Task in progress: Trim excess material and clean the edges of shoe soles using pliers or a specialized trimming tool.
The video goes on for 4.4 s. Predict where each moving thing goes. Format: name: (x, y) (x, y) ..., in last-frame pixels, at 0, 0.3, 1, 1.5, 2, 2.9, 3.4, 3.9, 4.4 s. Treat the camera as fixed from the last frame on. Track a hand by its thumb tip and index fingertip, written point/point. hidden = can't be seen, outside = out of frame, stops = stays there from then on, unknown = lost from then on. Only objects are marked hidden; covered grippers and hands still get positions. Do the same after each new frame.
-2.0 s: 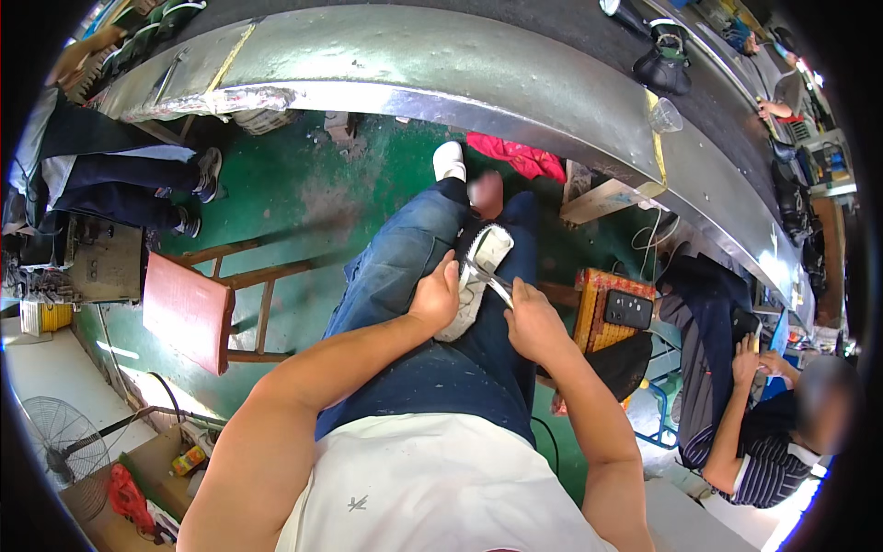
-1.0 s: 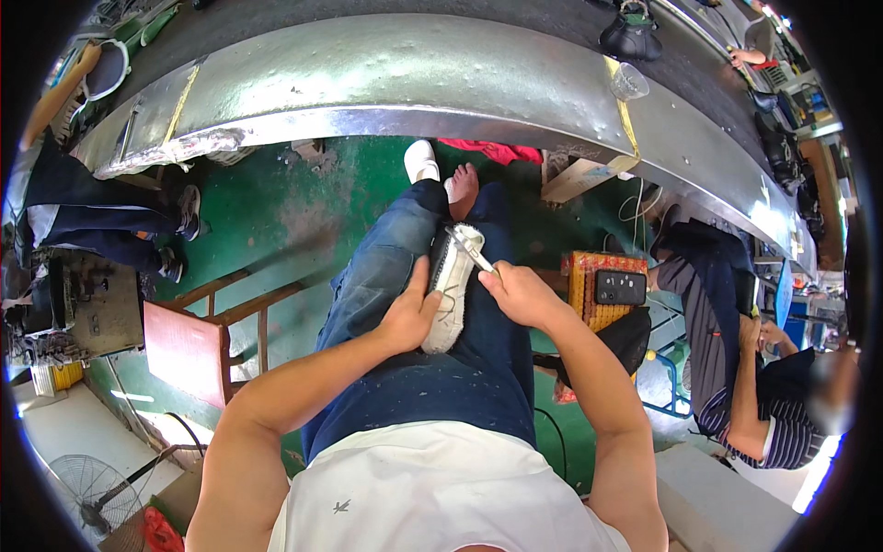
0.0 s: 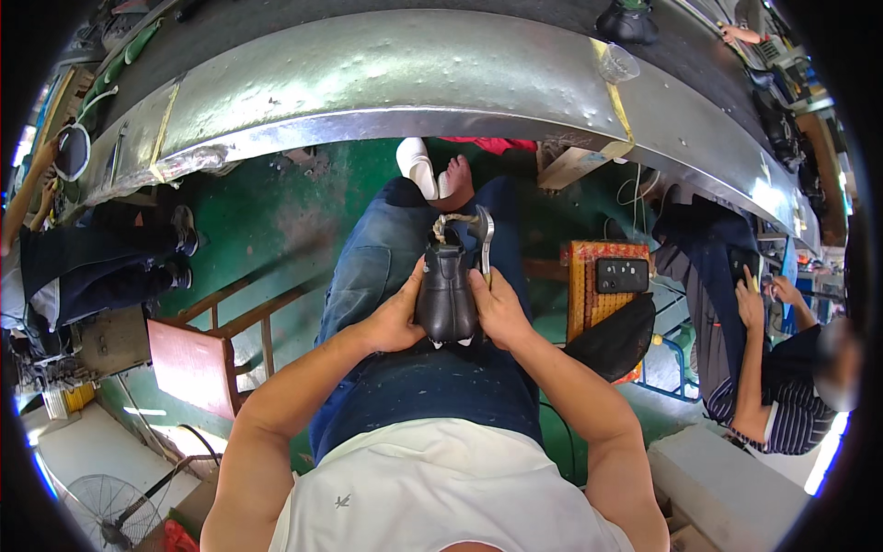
metal lasting pliers: (486, 246) (464, 249) (546, 82) (547, 94) (538, 109) (524, 78) (530, 76) (526, 272) (493, 293)
black boot with white insole: (447, 290) (423, 305) outside outside outside stops
black boot with white insole: hidden hidden outside outside outside (372, 18) (365, 66) (443, 280) (379, 277)
left hand: (430, 325)/(420, 253) (430, 319)/(424, 276) outside (530, 11)/outside outside (322, 89)/outside (331, 114)/(303, 105) (437, 328)/(434, 260) (401, 265)/(395, 202)
right hand: (471, 269)/(467, 280) (447, 280)/(457, 288) (554, 103)/(573, 84) (557, 108)/(573, 89) (551, 126)/(566, 95) (535, 97)/(557, 78) (532, 105)/(556, 86) (512, 297)/(518, 295) (485, 328)/(485, 317)

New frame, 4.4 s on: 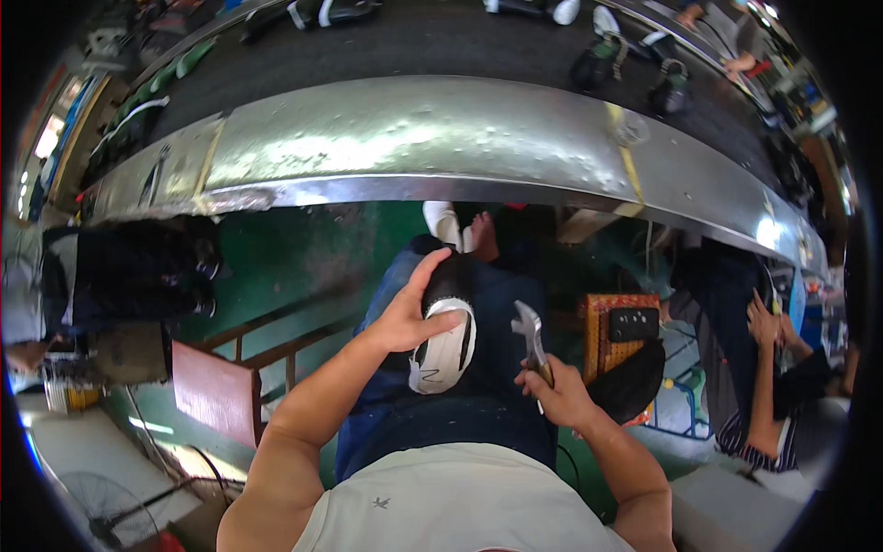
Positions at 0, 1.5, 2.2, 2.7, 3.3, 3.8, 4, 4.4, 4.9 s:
metal lasting pliers: (534, 345) (435, 299) (484, 297) (544, 320) (515, 358) (511, 372) (513, 367) (572, 351) (515, 379)
black boot with white insole: (444, 328) (412, 326) (440, 320) (498, 331) (489, 336) (500, 332) (500, 329) (471, 332) (472, 343)
left hand: (460, 319)/(455, 262) (404, 304)/(409, 265) (422, 362)/(409, 307) (492, 368)/(466, 317) (479, 364)/(459, 315) (492, 376)/(463, 319) (493, 375)/(463, 320) (454, 368)/(457, 298) (455, 366)/(464, 323)
right hand: (527, 376)/(526, 367) (440, 328)/(453, 322) (468, 346)/(467, 324) (532, 353)/(532, 337) (533, 385)/(530, 358) (537, 396)/(529, 370) (534, 392)/(529, 370) (570, 386)/(565, 376) (549, 402)/(541, 372)

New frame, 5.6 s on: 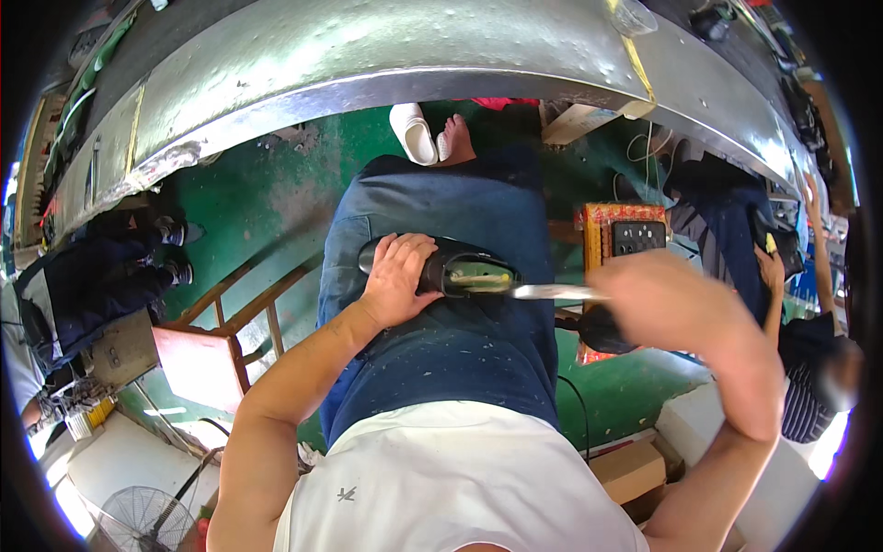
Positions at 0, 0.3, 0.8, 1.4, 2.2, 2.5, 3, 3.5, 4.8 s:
metal lasting pliers: (555, 293) (576, 242) (532, 304) (490, 284) (483, 298) (502, 298) (491, 257) (504, 224) (514, 275)
black boot with white insole: (441, 270) (452, 258) (472, 263) (474, 265) (466, 256) (465, 260) (463, 260) (469, 261) (464, 249)
left hand: (437, 293)/(436, 246) (446, 283)/(441, 229) (475, 306)/(424, 249) (473, 316)/(432, 251) (430, 254)/(427, 241) (436, 258)/(429, 238) (449, 270)/(433, 234) (463, 278)/(471, 239) (448, 308)/(425, 244)
right hand: (625, 309)/(614, 296) (602, 296)/(595, 276) (548, 343)/(544, 318) (520, 314)/(540, 310) (495, 331)/(504, 320) (521, 328)/(526, 314) (516, 281)/(514, 261) (510, 249)/(519, 251) (511, 306)/(515, 311)

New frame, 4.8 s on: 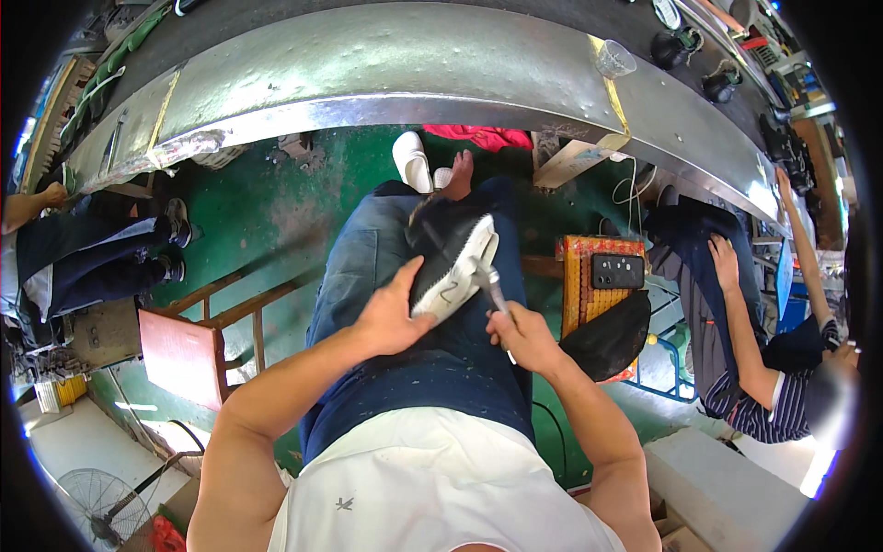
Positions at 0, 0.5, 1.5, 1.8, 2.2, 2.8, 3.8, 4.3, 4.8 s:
metal lasting pliers: (495, 293) (518, 304) (469, 300) (482, 280) (482, 283) (482, 245) (487, 292) (509, 294) (505, 291)
black boot with white insole: (450, 262) (453, 282) (457, 271) (459, 271) (461, 270) (461, 273) (463, 271) (468, 144) (427, 68)
left hand: (430, 317)/(415, 256) (475, 214)/(466, 239) (443, 270)/(434, 244) (453, 275)/(434, 237) (454, 275)/(460, 235) (460, 273)/(455, 232) (464, 294)/(449, 237) (391, 91)/(459, 101) (374, 54)/(449, 54)
right hand: (490, 320)/(494, 328) (513, 341)/(513, 330) (462, 321)/(468, 314) (496, 300)/(504, 296) (472, 303)/(470, 314) (487, 254)/(495, 274) (490, 316)/(494, 319) (511, 302)/(501, 316) (507, 303)/(500, 319)

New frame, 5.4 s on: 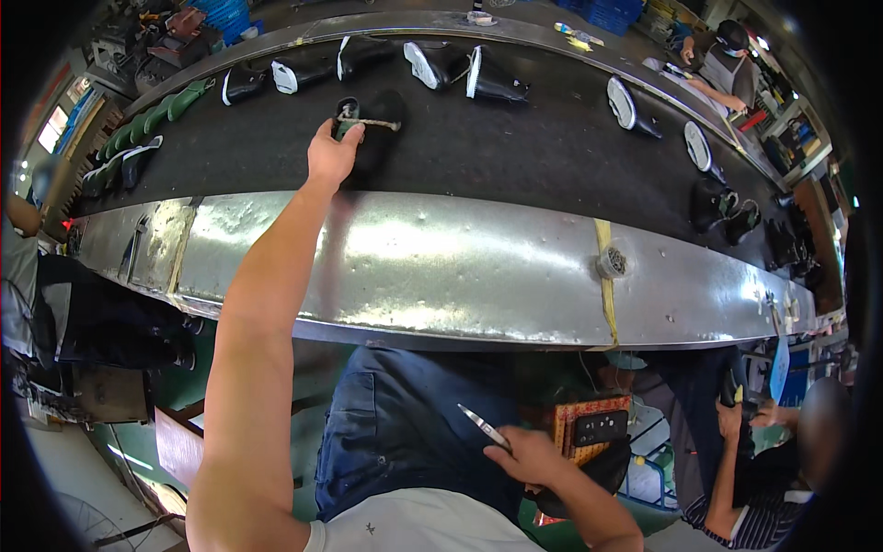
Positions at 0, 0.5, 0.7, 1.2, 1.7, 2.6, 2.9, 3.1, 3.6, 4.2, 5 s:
metal lasting pliers: (486, 428) (483, 229) (486, 226) (490, 226) (498, 210) (521, 335) (465, 465) (420, 475) (409, 445) (427, 471) (460, 381)
black boot with white insole: (370, 132) (390, 128) stops
black boot with white insole: (494, 77) (494, 77) (505, 83) (500, 65) (382, 335) (423, 464) (391, 467) (375, 467) (365, 461) (371, 458) (426, 447)
left hand: (363, 124)/(335, 119) (473, 96)/(449, 91) (491, 77)/(472, 94) (472, 50)/(477, 65) (337, 400)/(352, 302) (464, 455)/(477, 428) (408, 451)/(406, 404) (383, 444)/(380, 407) (364, 433)/(364, 402) (374, 428)/(369, 399) (411, 487)/(391, 442)
right hand: (486, 454)/(501, 448) (494, 243)/(514, 224) (493, 248)/(508, 225) (493, 241)/(510, 223) (503, 227)/(522, 216) (543, 370)/(547, 338) (463, 498)/(458, 485) (429, 509)/(423, 497) (415, 468)/(421, 466) (440, 503)/(437, 490) (454, 394)/(448, 402)

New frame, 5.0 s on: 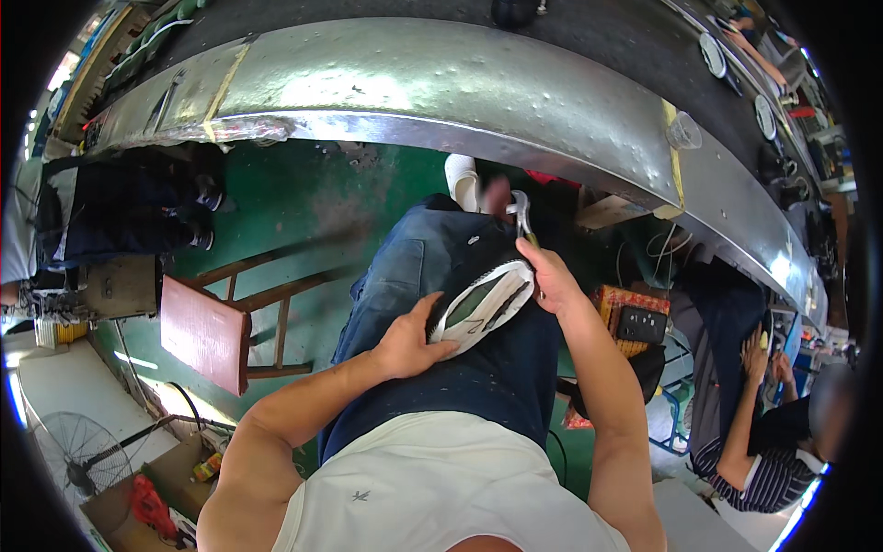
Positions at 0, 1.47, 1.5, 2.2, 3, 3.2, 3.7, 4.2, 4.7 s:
metal lasting pliers: (524, 228) (537, 322) (538, 325) (536, 323) (539, 316) (536, 320) (546, 285) (532, 318) (541, 337)
black boot with white insole: (481, 295) (505, 309) stops
left hand: (455, 348)/(437, 293) (488, 279)/(493, 283) (488, 279)/(495, 285) (489, 303)/(483, 277) (503, 314)/(494, 262) (506, 312)/(521, 274) (508, 315)/(518, 279) (498, 328)/(485, 266) (513, 313)/(505, 262)
right hand: (517, 240)/(506, 251) (542, 354)/(543, 339) (543, 350)/(544, 334) (555, 357)/(563, 349) (533, 342)/(533, 349) (529, 344)/(525, 349) (548, 298)/(543, 316) (536, 341)/(543, 343) (532, 361)/(533, 366)

